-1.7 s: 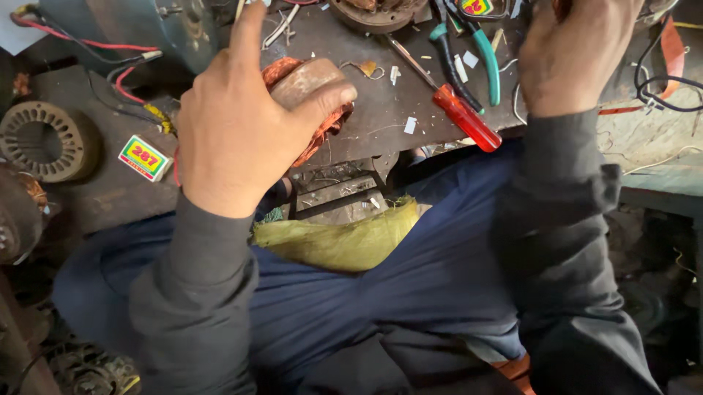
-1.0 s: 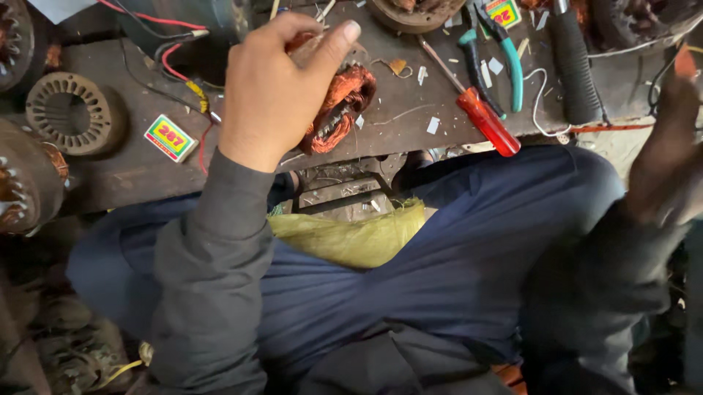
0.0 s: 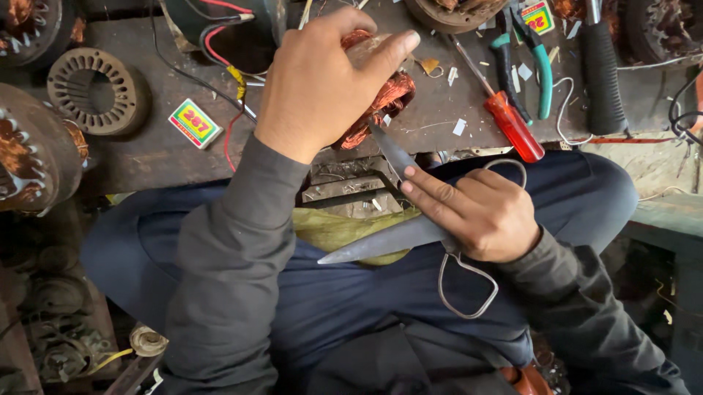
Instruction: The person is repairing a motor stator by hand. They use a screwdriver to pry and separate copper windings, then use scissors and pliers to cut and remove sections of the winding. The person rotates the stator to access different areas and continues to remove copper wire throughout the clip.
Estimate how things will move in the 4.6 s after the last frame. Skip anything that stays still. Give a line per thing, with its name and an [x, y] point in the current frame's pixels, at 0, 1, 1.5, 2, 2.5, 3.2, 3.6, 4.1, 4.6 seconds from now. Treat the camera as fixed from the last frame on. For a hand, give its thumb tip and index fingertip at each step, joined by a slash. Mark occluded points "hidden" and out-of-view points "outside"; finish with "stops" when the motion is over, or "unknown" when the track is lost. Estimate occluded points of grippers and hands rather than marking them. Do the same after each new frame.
large metal scissors: [434, 219] [473, 210] [431, 225] [457, 212] [464, 205] [665, 142] [642, 95] [619, 47] [619, 47]
left hand: [409, 42]/[371, 34] [376, 24]/[352, 32] [373, 23]/[354, 27] [371, 15]/[358, 25] [380, 21]/[363, 28] [395, 29]/[362, 35] [400, 42]/[364, 39] [393, 35]/[363, 40] [393, 40]/[353, 9]
right hand: [442, 214]/[407, 180] [443, 201]/[435, 167] [425, 215]/[403, 184] [425, 204]/[421, 167] [427, 191]/[424, 158] [635, 139]/[654, 109] [645, 29]/[663, 13] [522, 106]/[534, 90] [373, 131]/[385, 135]

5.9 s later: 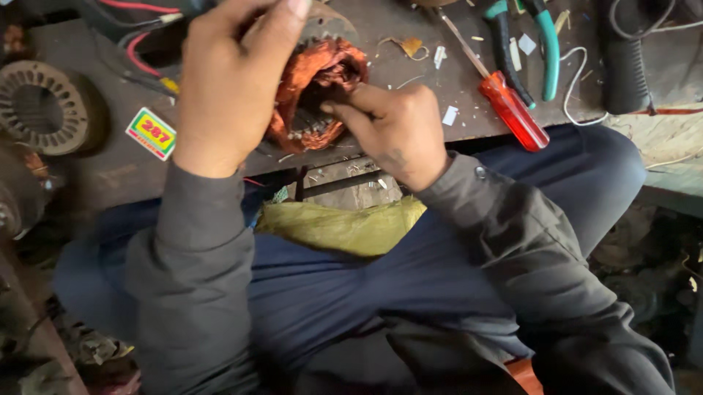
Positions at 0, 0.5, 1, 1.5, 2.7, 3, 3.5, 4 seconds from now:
left hand: [298, 2]/[292, 6] [295, 10]/[277, 13] [308, 16]/[281, 24] [293, 19]/[280, 21] outside outside/[301, 2] outside [332, 0]/outside
right hand: [333, 106]/[347, 108] [347, 126]/[351, 106] [355, 149]/[320, 118] [346, 141]/[337, 119] [367, 137]/[335, 117] [348, 134]/[343, 115] [338, 106]/[338, 93] [334, 101]/[344, 101]

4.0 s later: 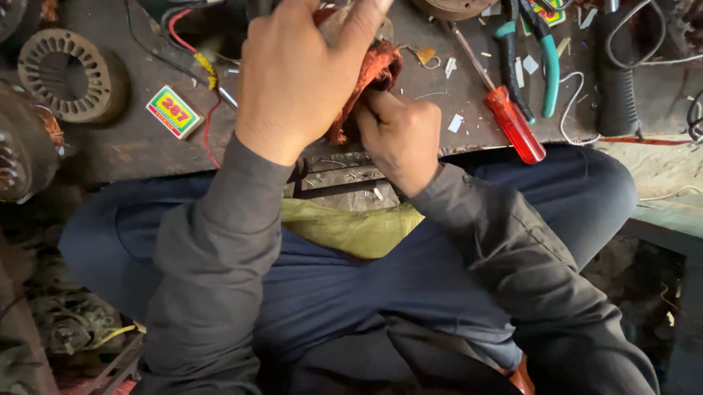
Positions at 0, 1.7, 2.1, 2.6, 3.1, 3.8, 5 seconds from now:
stator with copper windings: [357, 68] [359, 71] [357, 58] [370, 58] [362, 48] [365, 53] [353, 52]
large metal scissors: [639, 24] hidden outside [492, 245] [433, 186] [427, 182] [423, 169]
left hand: [378, 7]/[344, 0] [364, 78]/[322, 45] [365, 71]/outside [392, 92]/[356, 28] [382, 76]/[351, 81] [388, 78]/[352, 74] [370, 54]/[357, 43]
right hand: [356, 103]/[365, 104] outside [613, 202]/[686, 175] [481, 222]/[478, 207] [431, 180]/[397, 127] [425, 181]/[398, 127] [425, 173]/[401, 115]

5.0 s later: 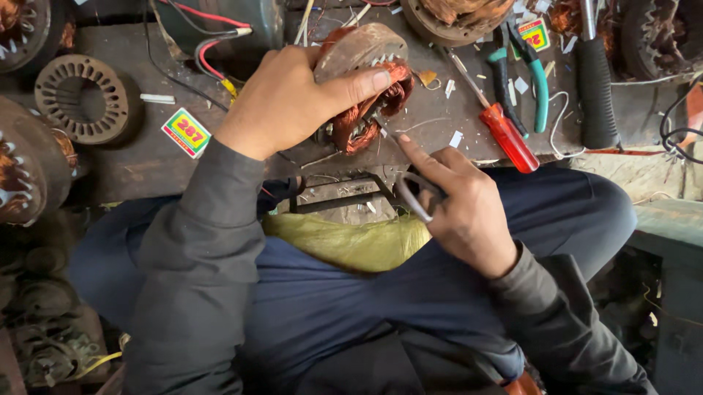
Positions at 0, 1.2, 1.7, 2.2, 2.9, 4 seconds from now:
stator with copper windings: [362, 81] [373, 82] [376, 80] [373, 85] [373, 73] [391, 144]
large metal scissors: [431, 184] [446, 200] [450, 199] [446, 208] [464, 167] [603, 105]
left hand: [380, 83]/[365, 73] [398, 96]/[378, 88] [399, 97]/[370, 76] [392, 79]/[368, 66] [388, 46]/[382, 20] [373, 159]/[422, 130]
right hand: [426, 190]/[404, 136] [423, 201]/[401, 149] [430, 202]/[403, 149] [425, 205]/[401, 151] [421, 160]/[396, 112] [567, 110]/[575, 43]

